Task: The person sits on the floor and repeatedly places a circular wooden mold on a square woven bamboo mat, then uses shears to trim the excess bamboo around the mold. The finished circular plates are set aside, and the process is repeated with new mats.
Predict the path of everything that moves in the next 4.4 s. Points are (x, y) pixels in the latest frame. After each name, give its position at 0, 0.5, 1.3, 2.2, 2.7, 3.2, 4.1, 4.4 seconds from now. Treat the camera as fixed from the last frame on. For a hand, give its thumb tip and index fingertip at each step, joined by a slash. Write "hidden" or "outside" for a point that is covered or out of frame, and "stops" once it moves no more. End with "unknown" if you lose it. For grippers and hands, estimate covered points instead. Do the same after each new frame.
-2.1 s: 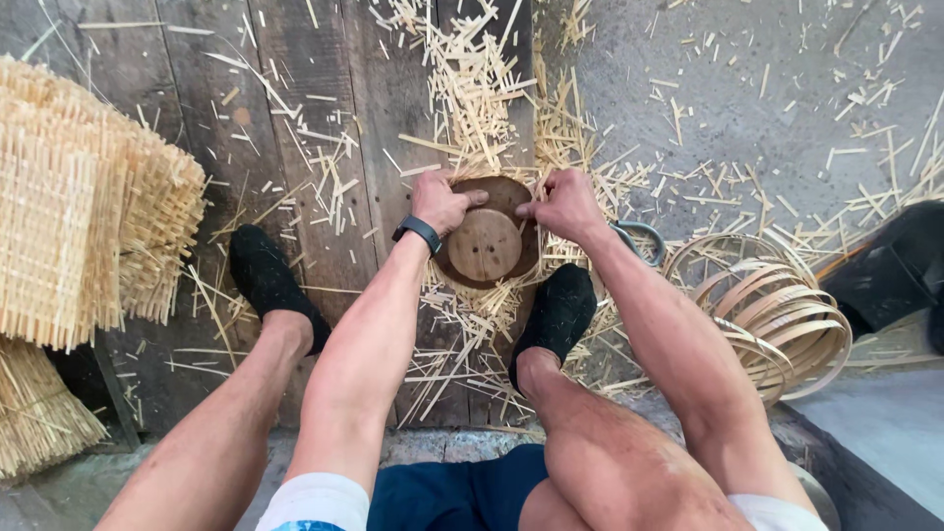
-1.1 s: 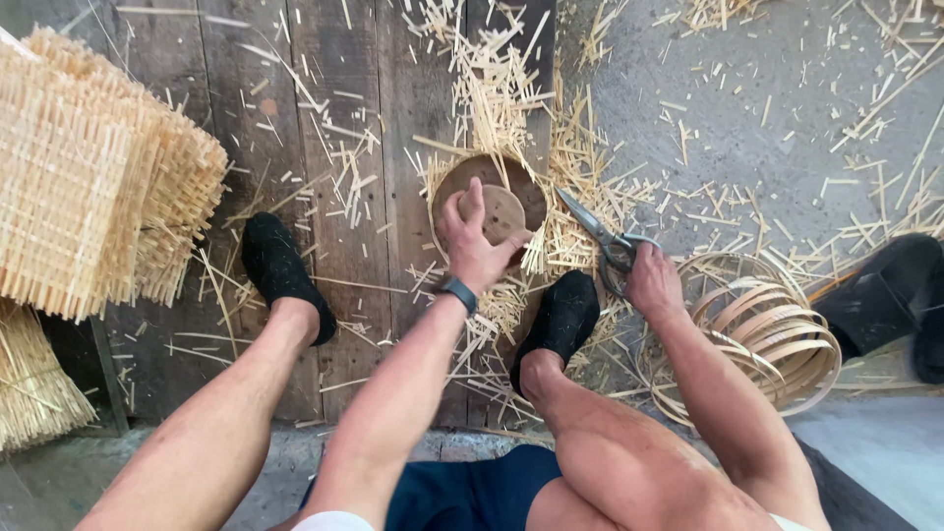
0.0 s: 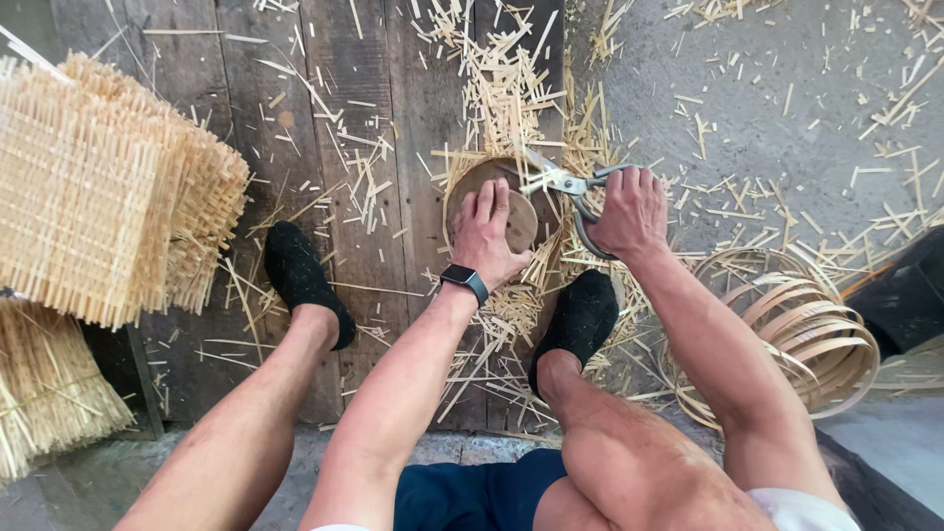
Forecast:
metal shears: (572, 186) (587, 184) (579, 200) (595, 211) (592, 215) (581, 212) (584, 205) (585, 198)
round wooden mold: (501, 211) (499, 220) (503, 225) (503, 227) (499, 233) (497, 238) (498, 224) (500, 227)
round woven bamboo plate: (501, 209) (499, 218) (503, 224) (503, 224) (499, 230) (497, 235) (498, 223) (500, 226)
left hand: (527, 254)/(501, 176) (532, 250)/(520, 192) (528, 255)/(516, 191) (527, 267)/(524, 198) (536, 255)/(518, 194) (533, 268)/(524, 200) (531, 263)/(513, 192) (518, 270)/(520, 198)
right hand: (592, 204)/(624, 187) (591, 214)/(633, 192) (598, 223)/(620, 203) (614, 221)/(626, 211) (600, 227)/(626, 215) (593, 238)/(625, 212) (598, 224)/(628, 208) (612, 217)/(637, 212)

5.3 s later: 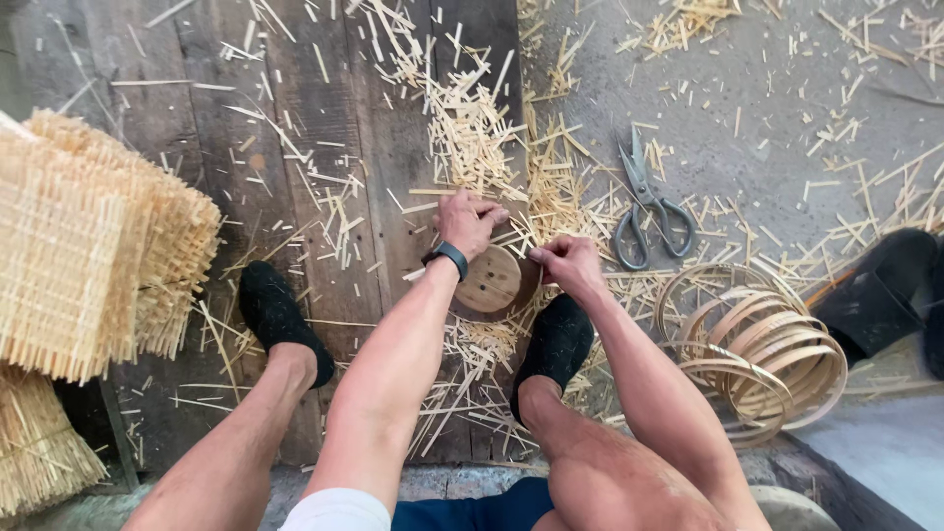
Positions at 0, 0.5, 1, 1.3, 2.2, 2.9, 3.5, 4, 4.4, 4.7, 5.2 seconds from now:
round wooden mold: (490, 274) (486, 278) (475, 259) (483, 274) (575, 295) (432, 274) (431, 271) (431, 271) (431, 271) hidden hidden
round woven bamboo plate: (490, 268) (475, 289) (462, 273) (452, 283) (284, 123) hidden hidden hidden hidden hidden hidden
square woven bamboo mat: (59, 254) (59, 254) (59, 254) (59, 254) (59, 254) (59, 254) outside (37, 240) (250, 165) (430, 256) (440, 252)
left hand: (501, 211)/(492, 205) (437, 258)/(430, 255) (456, 292)/(462, 290) (438, 281)/(437, 274) (277, 171)/(275, 167) (336, 251)/(328, 242) (16, 292)/(7, 279) (153, 272)/(115, 252) (317, 281)/(328, 251) (458, 331)/(452, 297) (391, 268)/(383, 253)
right hand: (533, 253)/(536, 260) (536, 280)/(539, 282) (514, 290)/(513, 291) (520, 279)/(531, 266) (624, 307)/(583, 262) (490, 284)/(482, 277) (504, 293)/(497, 297) (507, 289)/(498, 294) (534, 265)/(509, 273) (492, 264)/(495, 250) (494, 257)/(512, 243)

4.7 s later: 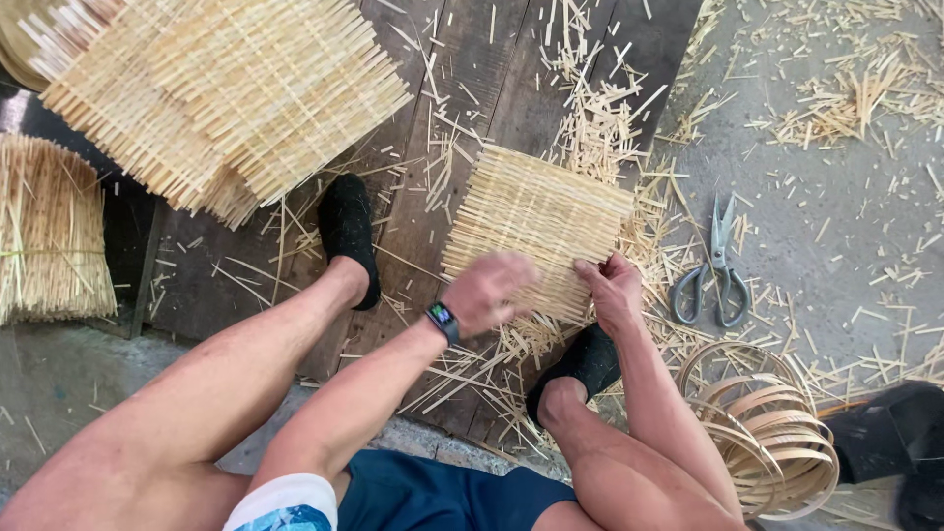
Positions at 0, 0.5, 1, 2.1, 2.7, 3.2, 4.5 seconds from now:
square woven bamboo mat: (537, 232) (545, 232) (579, 229) stops
bamboo ring: hidden hidden (800, 460) (822, 417) outside (798, 401) (730, 372)
left hand: (529, 310)/(537, 276) (480, 234)/(476, 220) (452, 183)/(425, 155) (694, 297)/(686, 271) (695, 296)/(692, 270) (706, 344)/(719, 297) (699, 136)/(682, 239)
right hand: (577, 262)/(582, 252) (579, 257)/(597, 252) (799, 461)/(817, 454) (926, 392)/(938, 394) outside (928, 404)/outside (703, 247)/(711, 233)

